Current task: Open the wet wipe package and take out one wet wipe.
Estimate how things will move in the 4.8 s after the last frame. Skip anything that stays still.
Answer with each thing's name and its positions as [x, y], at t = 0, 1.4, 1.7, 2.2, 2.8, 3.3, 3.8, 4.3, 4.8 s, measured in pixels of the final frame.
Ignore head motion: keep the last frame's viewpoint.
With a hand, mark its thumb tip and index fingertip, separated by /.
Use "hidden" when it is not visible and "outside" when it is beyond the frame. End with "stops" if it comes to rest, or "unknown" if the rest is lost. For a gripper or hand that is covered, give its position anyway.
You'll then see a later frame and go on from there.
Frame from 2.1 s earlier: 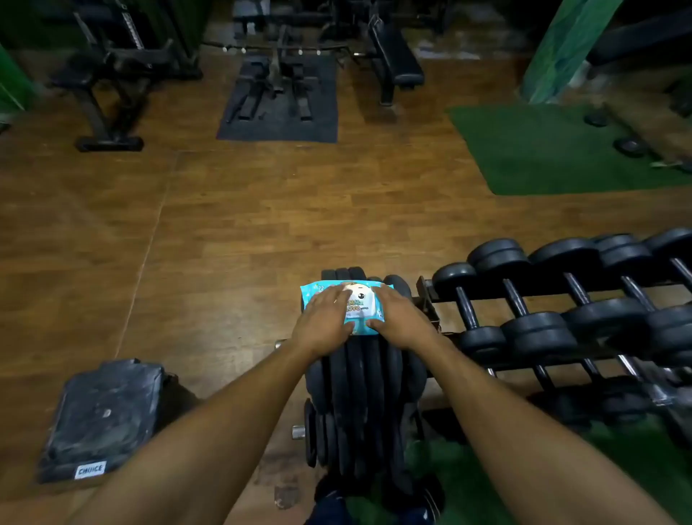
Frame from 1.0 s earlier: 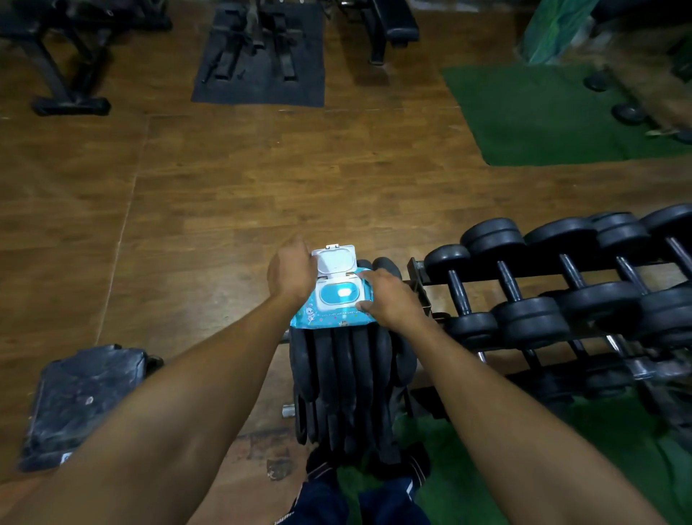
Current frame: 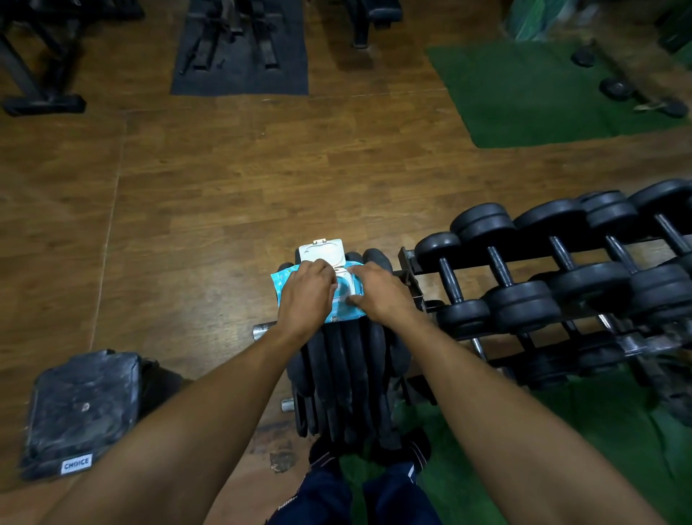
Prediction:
white wet wipe: hidden hidden hidden hidden hidden [334, 285] [328, 282] [354, 279] [473, 299]
left hand: [331, 284]/[328, 285] [329, 286]/[329, 290] [329, 288]/[333, 291] [337, 289]/[337, 280] [333, 285]/[332, 288] [324, 288]/[325, 292] [317, 281]/[322, 278] [339, 264]/[340, 264] [459, 306]/[461, 306]
right hand: [349, 296]/[350, 267] [345, 297]/[351, 268] [346, 297]/[350, 270] [355, 292]/[353, 278] [350, 296]/[354, 275] [348, 296]/[352, 275] [352, 295]/[351, 274] [380, 267]/[382, 274] [472, 303]/[472, 295]

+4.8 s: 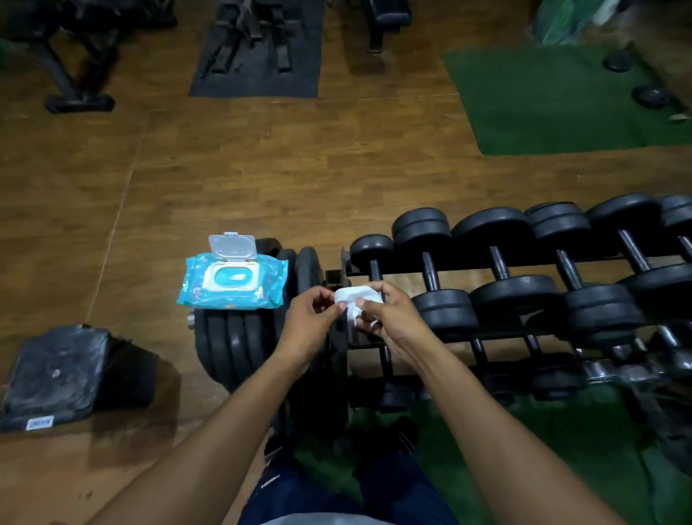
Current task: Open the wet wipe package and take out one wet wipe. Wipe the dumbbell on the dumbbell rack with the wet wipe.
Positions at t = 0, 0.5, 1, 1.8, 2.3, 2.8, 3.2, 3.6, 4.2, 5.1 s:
white wet wipe: [358, 300] [424, 299] [419, 302] [394, 279] [373, 284] [372, 284] [370, 269] [376, 262] [385, 279] [387, 274]
left hand: [343, 305]/[340, 305] [389, 334]/[390, 340] [396, 330]/[381, 328] [404, 305]/[354, 308] stops
right hand: [357, 303]/[359, 296] [433, 287]/[423, 291] [422, 300]/[420, 293] [398, 274]/[387, 276] [389, 287]/[383, 287] [382, 283]/[381, 284] [385, 274]/[379, 269] [379, 272]/[386, 277] [389, 275]/[390, 282] [392, 285]/[379, 281]

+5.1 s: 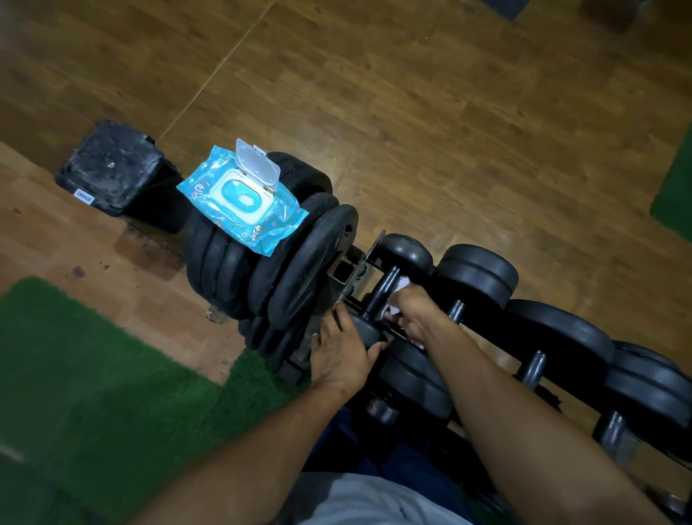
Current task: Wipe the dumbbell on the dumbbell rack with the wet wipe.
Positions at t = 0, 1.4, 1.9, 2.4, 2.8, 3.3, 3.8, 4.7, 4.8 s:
white wet wipe: [398, 294] [375, 276] [369, 294] [363, 314] [382, 324] [389, 314] [396, 304] [462, 313] [451, 324]
left hand: [383, 340]/[335, 301] [383, 339]/[337, 302] [383, 342]/[339, 304] [384, 343]/[340, 306] [384, 343]/[341, 306] [385, 343]/[341, 306] [385, 343]/[341, 306] [450, 376]/[414, 324] [456, 387]/[420, 328]
right hand: [395, 309]/[385, 296] [390, 287]/[385, 282] [364, 300]/[376, 299] [369, 315]/[363, 316] [388, 328]/[382, 329] [393, 317]/[388, 307] [396, 304]/[394, 291] [458, 314]/[460, 297] [450, 329]/[441, 317]

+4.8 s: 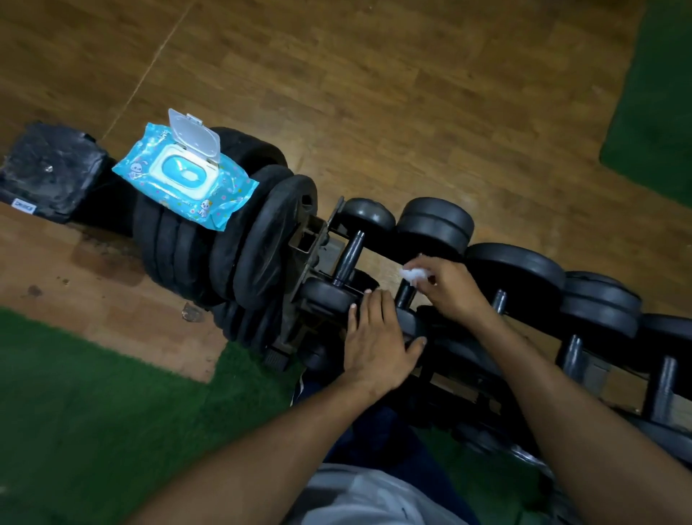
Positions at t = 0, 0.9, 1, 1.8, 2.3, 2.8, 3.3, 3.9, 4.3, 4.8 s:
white wet wipe: [414, 275] [412, 272] [419, 260] [412, 304] [414, 307] [418, 277] [404, 294] [403, 289] [419, 304] [419, 300]
right hand: [414, 280]/[404, 269] [421, 282]/[406, 268] [436, 274]/[421, 251] [418, 312]/[415, 317] [417, 315]/[411, 311] [427, 277]/[413, 267] [408, 285]/[395, 285] [409, 284]/[400, 280] [425, 304]/[412, 303] [423, 298]/[414, 292]

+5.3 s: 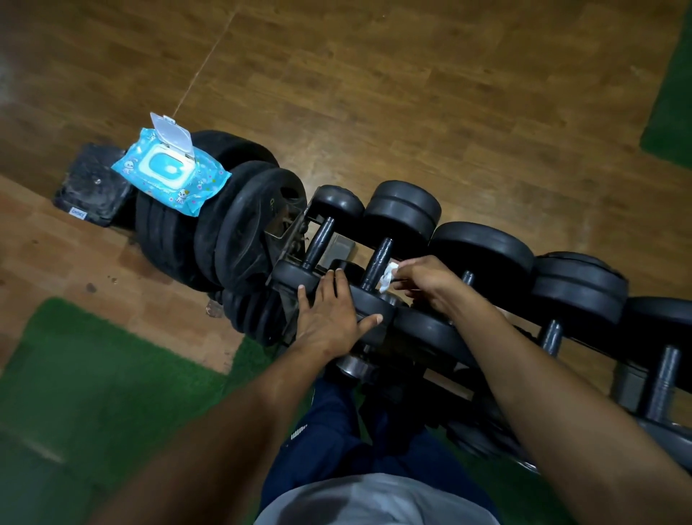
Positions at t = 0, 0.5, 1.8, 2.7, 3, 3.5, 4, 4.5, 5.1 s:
white wet wipe: [387, 276] [438, 282] [463, 280] [477, 299] [479, 292] [467, 316] [468, 315] [459, 298] [449, 282]
left hand: [382, 311]/[338, 266] [380, 311]/[336, 266] [486, 348]/[411, 296] stops
right hand: [395, 274]/[393, 271] [436, 279]/[434, 278] [474, 297]/[460, 281] [481, 301]/[471, 305] [479, 301]/[467, 294] [466, 328]/[463, 329] [468, 330]/[467, 329] [476, 299]/[461, 297] [465, 286]/[455, 280]

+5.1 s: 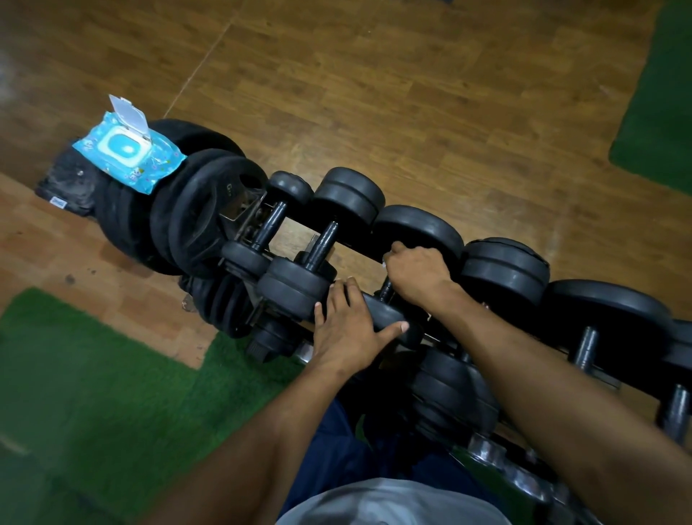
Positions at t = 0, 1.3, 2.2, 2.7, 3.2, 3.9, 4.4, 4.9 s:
white wet wipe: [385, 263] [398, 302] [413, 298] [478, 323] [469, 344] [463, 346] [479, 320] [493, 334]
left hand: [407, 321]/[347, 274] [407, 322]/[350, 274] [407, 321]/[353, 277] [446, 379]/[431, 331] [480, 409]/[445, 344] [504, 397]/[441, 336] stops
right hand: [398, 266]/[391, 261] [402, 310]/[395, 305] [416, 297]/[413, 296] [485, 315]/[484, 314] [487, 364]/[466, 358] [485, 360]/[453, 348] [501, 340]/[476, 309] [498, 347]/[488, 348]

